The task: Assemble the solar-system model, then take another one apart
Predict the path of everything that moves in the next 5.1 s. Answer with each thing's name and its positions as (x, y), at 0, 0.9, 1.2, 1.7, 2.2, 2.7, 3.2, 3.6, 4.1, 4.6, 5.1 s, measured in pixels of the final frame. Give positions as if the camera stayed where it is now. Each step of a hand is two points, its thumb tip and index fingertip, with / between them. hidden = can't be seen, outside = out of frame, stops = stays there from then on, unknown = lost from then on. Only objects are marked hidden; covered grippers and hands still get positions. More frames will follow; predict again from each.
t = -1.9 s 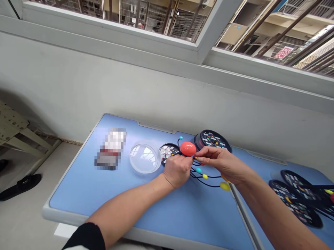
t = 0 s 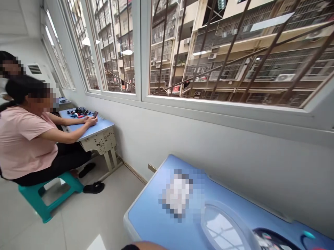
assembled solar-system model: (292, 243) (292, 243) (292, 243) outside outside outside (239, 224) (245, 230) (265, 245) (262, 244) outside

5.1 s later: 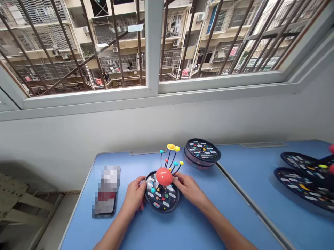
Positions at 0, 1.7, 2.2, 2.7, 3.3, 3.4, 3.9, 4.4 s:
assembled solar-system model: (163, 186) (248, 144) (255, 147) stops
black printed base disc: (202, 150) (202, 150) (202, 150) (202, 150) (197, 154) (189, 164) (166, 189) (163, 193)
clear round container with model parts: hidden (197, 157) (197, 157) (197, 157) (195, 165) (187, 177) (165, 201) (162, 206)
right hand: (170, 179)/(169, 182) (247, 147)/(246, 149) (248, 151)/(248, 153) (215, 148)/(215, 149) (205, 151)/(205, 155) (198, 160)/(199, 166) (177, 185)/(180, 190) (166, 190)/(163, 196)

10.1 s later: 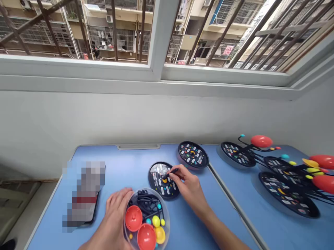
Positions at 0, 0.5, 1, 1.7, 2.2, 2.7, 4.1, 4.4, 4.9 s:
black printed base disc: (164, 179) (164, 179) (164, 179) (186, 202) (193, 206) stops
clear round container with model parts: (147, 220) (145, 218) (146, 224) (153, 249) outside stops
short black centre rod: (168, 173) (167, 174) (167, 175) (192, 196) stops
red sun half-shell: (134, 218) (134, 218) (134, 218) (134, 218) (138, 209) (137, 202) (140, 219) stops
red sun half-shell: (147, 237) (147, 237) (147, 237) (147, 237) (147, 237) (147, 230) (162, 210) (163, 212) (160, 214)
left hand: outside/(135, 194) outside/(136, 194) outside/(136, 195) outside/(140, 190) (137, 222)/(143, 198) (136, 209)/(143, 196) (144, 239)/(144, 195) (140, 232)/(145, 194) (144, 237)/(144, 199)
right hand: (171, 173)/(170, 174) (168, 174)/(166, 177) (169, 176)/(166, 180) (189, 196)/(188, 197) (193, 240)/(190, 242) (155, 221)/(143, 215) (159, 225)/(161, 204) (176, 232)/(159, 196) (171, 232)/(156, 200)

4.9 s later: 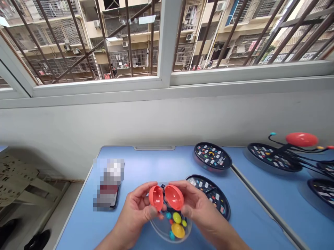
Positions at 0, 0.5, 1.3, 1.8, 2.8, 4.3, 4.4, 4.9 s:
red sun half-shell: (156, 198) (158, 205) (160, 203) (160, 204) (162, 207) (186, 209) (219, 188) (228, 176)
red sun half-shell: (174, 197) (174, 198) (172, 205) (171, 209) (171, 208) (196, 215) (233, 194) (236, 179)
left hand: (158, 209)/(159, 184) (166, 225)/(162, 191) (166, 219)/(163, 189) (166, 221)/(163, 190) (169, 225)/(166, 195) (163, 244)/(160, 183) (154, 210)/(159, 185) (152, 198)/(158, 200)
right hand: (183, 209)/(170, 187) (183, 199)/(172, 187) (168, 221)/(165, 193) (167, 223)/(165, 197) (169, 215)/(166, 198) (190, 219)/(189, 198) (222, 199)/(227, 178) (228, 181)/(228, 170)

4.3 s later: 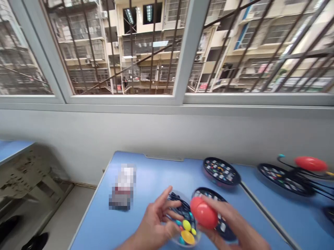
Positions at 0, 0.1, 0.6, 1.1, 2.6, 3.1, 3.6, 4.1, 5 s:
red sun half-shell: (199, 209) (229, 193) (238, 191) (232, 194) (229, 191) (234, 194) (248, 183) (233, 173) (222, 172)
red sun half-shell: (208, 215) (242, 199) (247, 194) (240, 198) (237, 195) (243, 197) (258, 187) (240, 176) (229, 174)
left hand: (180, 233)/(173, 187) (172, 206)/(172, 189) (168, 197)/(172, 202) (170, 200)/(173, 205) (169, 200)/(173, 205) (170, 201)/(171, 203) (170, 202)/(170, 204) (168, 198)/(169, 201) (161, 189)/(162, 190)
right hand: (202, 219)/(202, 200) (232, 203)/(236, 186) (238, 195)/(238, 185) (232, 198)/(235, 192) (231, 197)/(234, 187) (239, 203)/(239, 189) (248, 190)/(249, 183) (235, 182)/(236, 170) (270, 221)/(264, 216)

